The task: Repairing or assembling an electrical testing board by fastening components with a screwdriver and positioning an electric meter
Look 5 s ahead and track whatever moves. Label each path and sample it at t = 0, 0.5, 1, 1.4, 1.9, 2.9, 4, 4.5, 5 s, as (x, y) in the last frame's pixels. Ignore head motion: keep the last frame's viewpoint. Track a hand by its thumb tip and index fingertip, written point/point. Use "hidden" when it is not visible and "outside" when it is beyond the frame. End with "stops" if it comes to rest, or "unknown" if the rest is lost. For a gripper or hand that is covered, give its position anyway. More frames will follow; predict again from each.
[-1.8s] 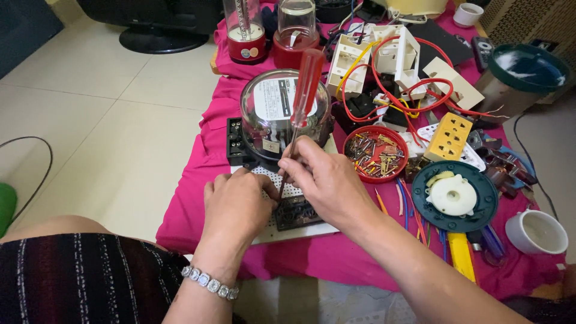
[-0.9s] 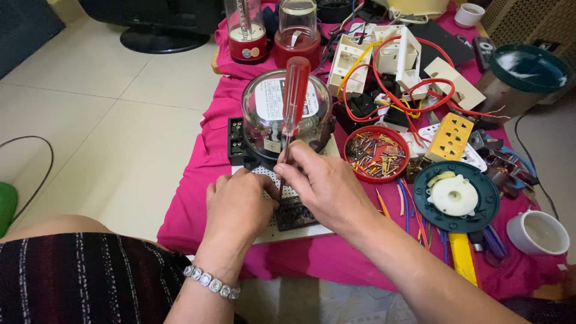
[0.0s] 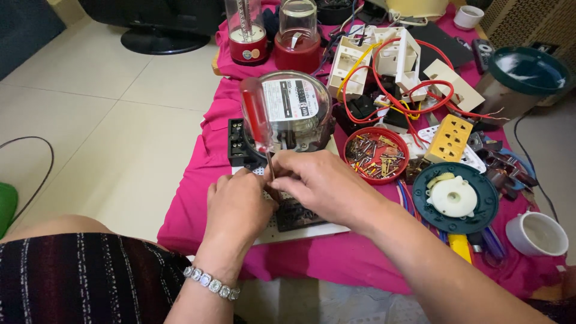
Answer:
red-handled screwdriver: (262, 137) (284, 127) (274, 136) (269, 135) (250, 124) (247, 131) (254, 123) (247, 130) (257, 134)
right hand: (274, 185)/(275, 182) (274, 180)/(285, 175) (273, 189)/(289, 188) (274, 183)/(279, 172) (242, 149)/(231, 96) (223, 148)/(249, 138) (236, 145)/(255, 121) (240, 150)/(250, 125) (259, 152)/(237, 129)

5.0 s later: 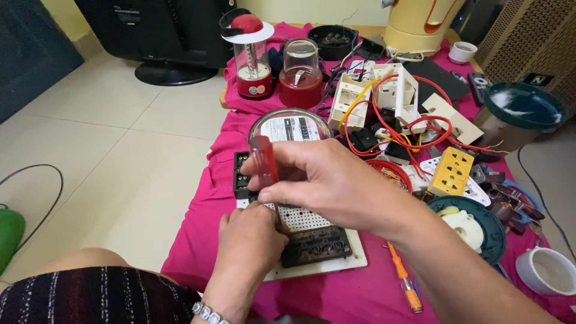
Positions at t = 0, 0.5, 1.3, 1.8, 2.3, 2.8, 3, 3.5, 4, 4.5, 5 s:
red-handled screwdriver: (267, 176) (266, 168) (272, 159) (284, 188) (284, 183) (253, 152) (280, 176) (283, 168) (259, 151) (286, 146) (283, 164)
left hand: (276, 237)/(277, 236) (291, 230)/(287, 219) (302, 194)/(304, 195) (306, 192)/(308, 202) (314, 192)/(306, 179) (306, 197)/(308, 208) (317, 196)/(316, 195) (317, 201)/(316, 204) (319, 201)/(316, 206) (314, 203)/(309, 213) (317, 200)/(308, 214)
right hand: (269, 194)/(248, 172) (256, 188)/(267, 171) (217, 120)/(215, 159) (225, 152)/(212, 174) (228, 168)/(207, 167) (203, 156)/(191, 147) (222, 155)/(193, 157) (235, 177)/(196, 158) (212, 154)/(198, 147) (241, 126)/(232, 144) (236, 113)/(233, 165)

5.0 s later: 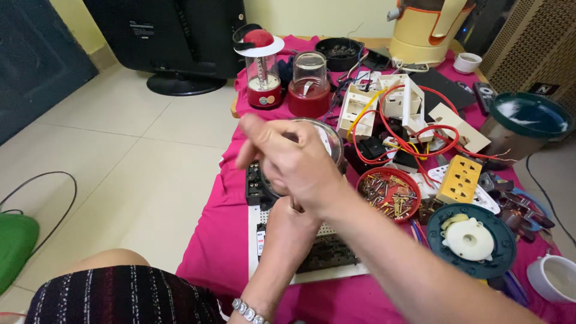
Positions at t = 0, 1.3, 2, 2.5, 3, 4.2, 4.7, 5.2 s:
red-handled screwdriver: (293, 171) (305, 186) (283, 181) (282, 153) (286, 186) (318, 184) (322, 189) (313, 181)
left hand: (325, 206)/(316, 219) (275, 238)/(286, 239) (284, 242)/(285, 242) (281, 239)/(280, 237) (273, 243)/(284, 236) (273, 258)/(262, 242) (275, 262)/(256, 231) (307, 231)/(301, 217)
right hand: (253, 123)/(249, 171) (274, 152)/(264, 164) (247, 147)/(245, 160) (249, 121)/(249, 162) (244, 166)/(215, 165) (309, 119)/(288, 144) (315, 125)/(295, 149) (297, 124)/(279, 153)

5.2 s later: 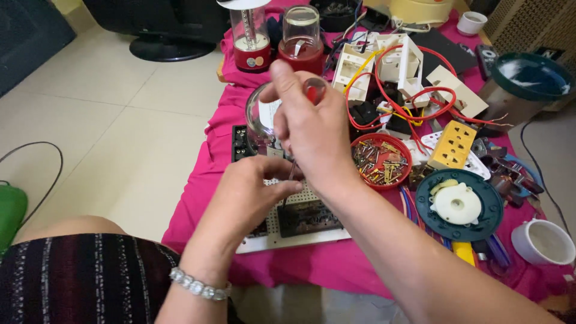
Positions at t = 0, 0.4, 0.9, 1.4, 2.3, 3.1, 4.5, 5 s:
red-handled screwdriver: (301, 140) (277, 152) (268, 146) (271, 137) (267, 147) (264, 146) (264, 131) (272, 140)
left hand: (295, 193)/(290, 180) (291, 198)/(296, 195) (280, 195)/(288, 194) (277, 197)/(284, 193) (285, 189)/(294, 192) (281, 187)/(296, 191) (284, 187)/(295, 189) (285, 193)/(299, 196)
right hand: (282, 70)/(264, 106) (227, 83)/(227, 127) (213, 111)/(218, 131) (214, 116)/(207, 123) (214, 95)/(222, 137) (199, 93)/(175, 111) (213, 83)/(192, 96) (219, 99)/(187, 108)

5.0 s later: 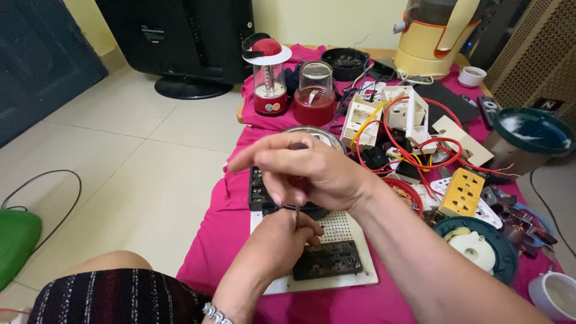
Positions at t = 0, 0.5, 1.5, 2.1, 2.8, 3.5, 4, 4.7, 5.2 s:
red-handled screwdriver: (297, 187) (296, 189) (289, 156) (292, 183) (292, 188) (289, 183) (299, 189) (300, 189) (296, 175)
left hand: (305, 235)/(317, 239) (304, 236)/(317, 241) (303, 232)/(304, 231) (304, 233)/(316, 237) (305, 239)/(317, 243) (303, 237)/(315, 239) (303, 241)/(317, 245) (305, 244)/(321, 245) (305, 243)/(310, 241)
right hand: (260, 157)/(229, 162) (252, 163)/(225, 138) (256, 133)/(242, 137) (252, 143)/(224, 140) (245, 158)/(225, 171) (245, 147)/(221, 153) (262, 183)/(225, 143) (250, 169)/(230, 150) (260, 138)/(253, 124)

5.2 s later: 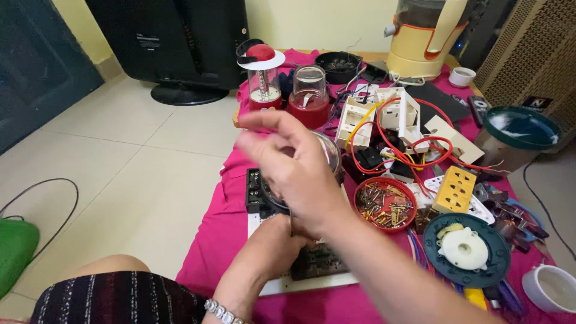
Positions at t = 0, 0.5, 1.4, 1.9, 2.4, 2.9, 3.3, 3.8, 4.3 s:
red-handled screwdriver: (290, 176) (288, 158) (288, 188) (282, 171) (300, 159) (334, 175) (420, 183) (414, 190) (403, 196)
left hand: (301, 243)/(306, 240) (298, 240)/(299, 238) (301, 241)/(317, 242) (297, 241)/(307, 237) (301, 234)/(304, 231) (309, 249)/(319, 229) (336, 271)/(327, 242) (342, 278)/(345, 244) (344, 278)/(345, 246)
right hand: (252, 140)/(245, 127) (253, 138)/(240, 159) (243, 171)/(220, 149) (243, 162)/(223, 154) (267, 137)/(252, 139) (313, 166)/(310, 171) (405, 161)/(396, 164) (400, 172)/(391, 173) (388, 179)/(380, 181)

